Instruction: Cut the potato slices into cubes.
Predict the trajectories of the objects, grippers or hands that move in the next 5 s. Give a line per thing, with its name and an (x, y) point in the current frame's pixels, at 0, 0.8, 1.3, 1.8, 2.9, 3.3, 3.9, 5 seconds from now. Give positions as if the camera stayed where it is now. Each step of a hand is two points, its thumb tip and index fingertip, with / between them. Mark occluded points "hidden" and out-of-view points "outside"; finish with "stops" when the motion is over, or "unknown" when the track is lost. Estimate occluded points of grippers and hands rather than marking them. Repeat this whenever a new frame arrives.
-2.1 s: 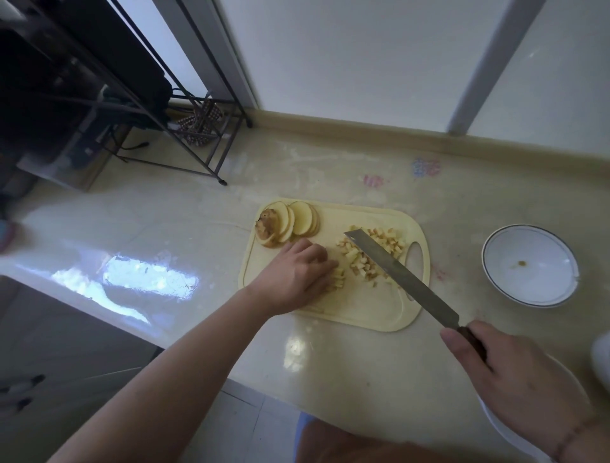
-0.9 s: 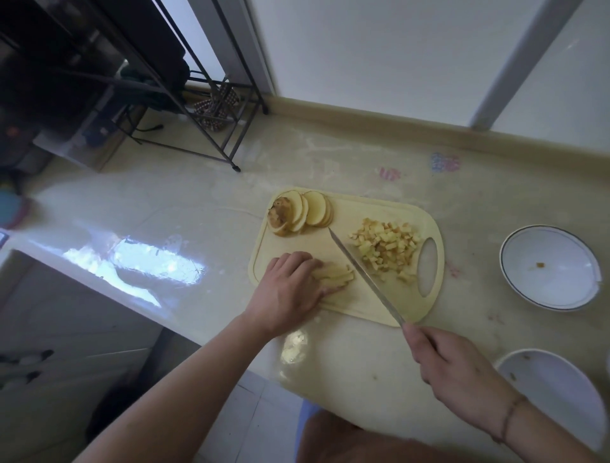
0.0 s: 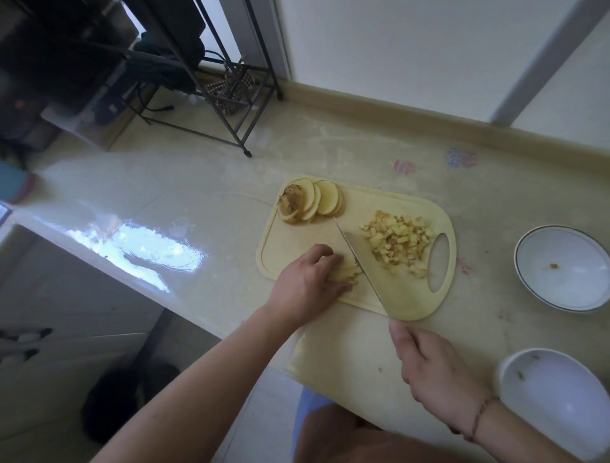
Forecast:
steel cleaver with brown handle: (374, 286) (372, 276) (373, 276) (373, 275) (377, 269) (369, 286) (367, 269) (356, 270)
left hand: (344, 287)/(334, 259) (336, 284)/(332, 265) (341, 282)/(340, 281) (348, 279)/(336, 286) (360, 277)/(333, 252) (346, 274)/(343, 269) (345, 273)/(343, 272) (343, 274)/(339, 274)
right hand: (396, 323)/(406, 360) (395, 308)/(410, 344) (397, 306)/(412, 342) (396, 306)/(413, 342) (404, 303)/(417, 342) (402, 320)/(414, 360) (399, 289)/(410, 334) (391, 298)/(406, 337)

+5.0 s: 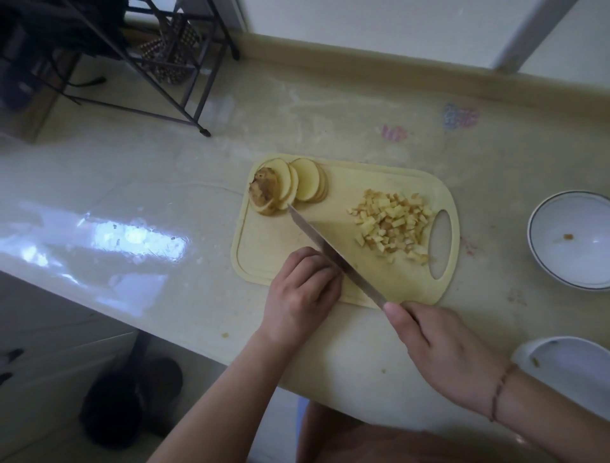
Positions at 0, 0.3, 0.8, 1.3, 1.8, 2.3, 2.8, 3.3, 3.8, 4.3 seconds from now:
steel cleaver with brown handle: (349, 269) (364, 265) (354, 294) (361, 264) (372, 261) (371, 267) (373, 266) (362, 281) (354, 279) (362, 260)
bunch of potato strips: hidden hidden hidden hidden (315, 270) (320, 272) (328, 265) hidden hidden hidden
left hand: (334, 269)/(329, 269) (330, 272)/(325, 272) (326, 272)/(325, 271) (327, 272)/(324, 276) (327, 285)/(300, 256) (322, 284)/(311, 260) (329, 276)/(322, 251) (325, 266)/(325, 266) (326, 264)/(330, 266) (326, 265)/(323, 267)
right hand: (394, 303)/(413, 342) (409, 306)/(427, 342) (398, 335)/(427, 367) (406, 296)/(425, 333) (415, 302)/(440, 333) (423, 306)/(436, 337) (422, 302)/(440, 335) (412, 324)/(433, 353) (399, 311)/(419, 350) (409, 296)/(428, 331)

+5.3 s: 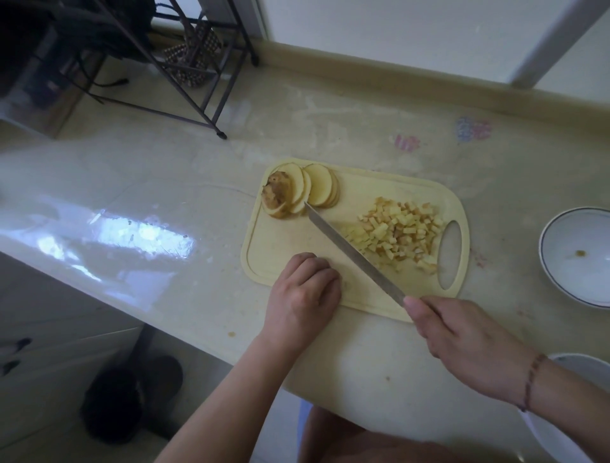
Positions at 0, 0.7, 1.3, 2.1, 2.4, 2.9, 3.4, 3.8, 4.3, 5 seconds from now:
steel cleaver with brown handle: (367, 267) (347, 283) (384, 256) (398, 251) (406, 279) (400, 282) (390, 279) (379, 281) (382, 284) (378, 293)
left hand: (331, 270)/(331, 274) (326, 272)/(328, 271) (340, 278)/(334, 274) (327, 263)/(340, 261) (366, 250)/(352, 253) (389, 244)/(380, 245) (410, 220)/(387, 221) (331, 203)/(328, 159) (336, 205)/(335, 173) (346, 203)/(344, 202)
right hand: (412, 298)/(431, 334) (392, 319)/(419, 353) (428, 283)/(449, 326) (454, 297)/(465, 305) (471, 334)/(454, 304) (423, 316)/(437, 290) (423, 319)/(430, 291) (447, 338)/(422, 292) (432, 332)/(423, 292) (458, 351)/(421, 299)

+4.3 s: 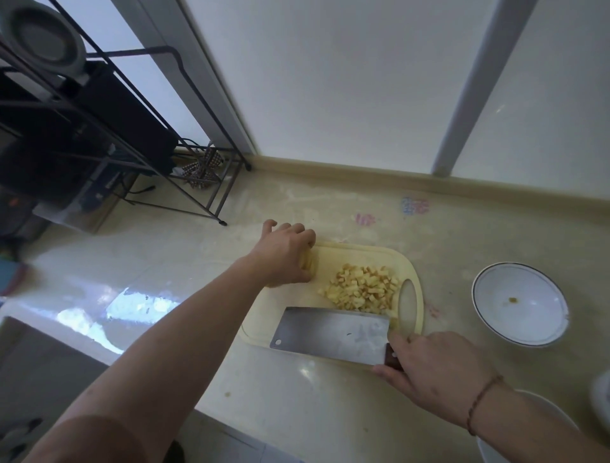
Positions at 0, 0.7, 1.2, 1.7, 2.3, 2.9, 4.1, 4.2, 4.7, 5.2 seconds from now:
steel cleaver with brown handle: (343, 336) (340, 344) (337, 337) (345, 324) (336, 334) (340, 337) (324, 324) (330, 328) (327, 334) (337, 344)
round potato slice: hidden (323, 273) (248, 304) (301, 323) (315, 319) (320, 328) (317, 329) (318, 328) (316, 328) (319, 323)
left hand: (311, 273)/(310, 247) (316, 271)/(313, 271) (240, 313)/(242, 321) (312, 338)/(304, 347) (314, 332)/(311, 327) (312, 334)/(317, 319) (315, 333)/(312, 318) (314, 334)/(312, 318) stops
right hand: (377, 373)/(381, 342) (392, 386)/(382, 349) (371, 360)/(400, 390) (373, 353)/(397, 388) (368, 367)/(393, 398) (371, 370)/(398, 399) (354, 352)/(381, 385) (361, 356)/(388, 389) (357, 368)/(385, 400) (367, 373)/(398, 405)

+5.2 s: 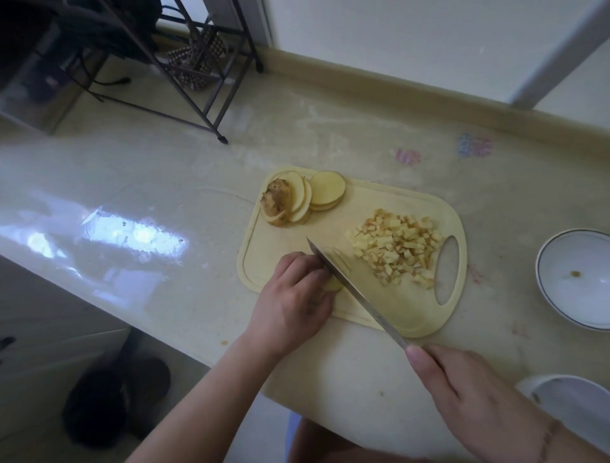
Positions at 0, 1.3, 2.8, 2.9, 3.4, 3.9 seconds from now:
steel cleaver with brown handle: (368, 305) (346, 288) (343, 303) (346, 306) (347, 304) (368, 297)
left hand: (327, 287)/(325, 272) (324, 286)/(324, 283) (319, 288)/(318, 289) (319, 288)/(319, 288) (319, 288)/(320, 287) (329, 288)/(328, 287)
right hand: (416, 349)/(435, 380) (392, 321)/(411, 361) (391, 348)/(414, 379) (396, 354)/(418, 380) (390, 336)/(416, 376) (417, 341)/(441, 379)

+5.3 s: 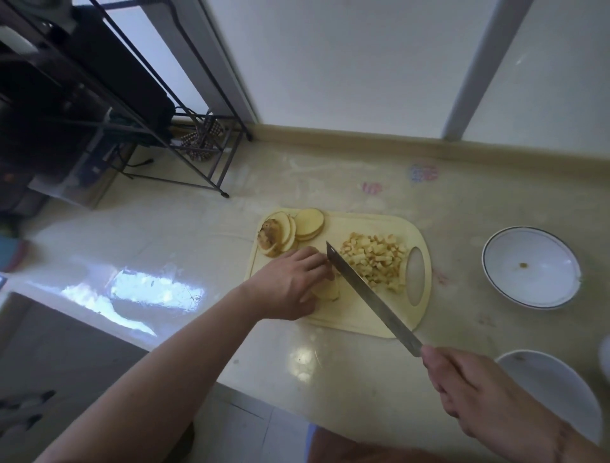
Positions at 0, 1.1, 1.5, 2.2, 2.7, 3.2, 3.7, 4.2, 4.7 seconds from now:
steel cleaver with brown handle: (381, 309) (380, 314) (396, 303) (388, 307) (388, 309) (371, 314) (345, 304) (322, 290) (325, 300)
left hand: (312, 300)/(325, 274) (315, 304)/(328, 275) (320, 302)/(338, 278) (329, 302)/(336, 279) (334, 298)/(334, 279) (327, 296)/(323, 271) (313, 293)/(315, 273) (316, 292)/(315, 275) (300, 274)/(310, 271)
right hand: (422, 348)/(446, 387) (417, 344)/(442, 387) (431, 344)/(453, 385) (425, 340)/(446, 384) (427, 345)/(446, 386) (409, 349)/(424, 387) (368, 340)/(380, 379) (328, 327)/(336, 363) (335, 340)/(355, 372)

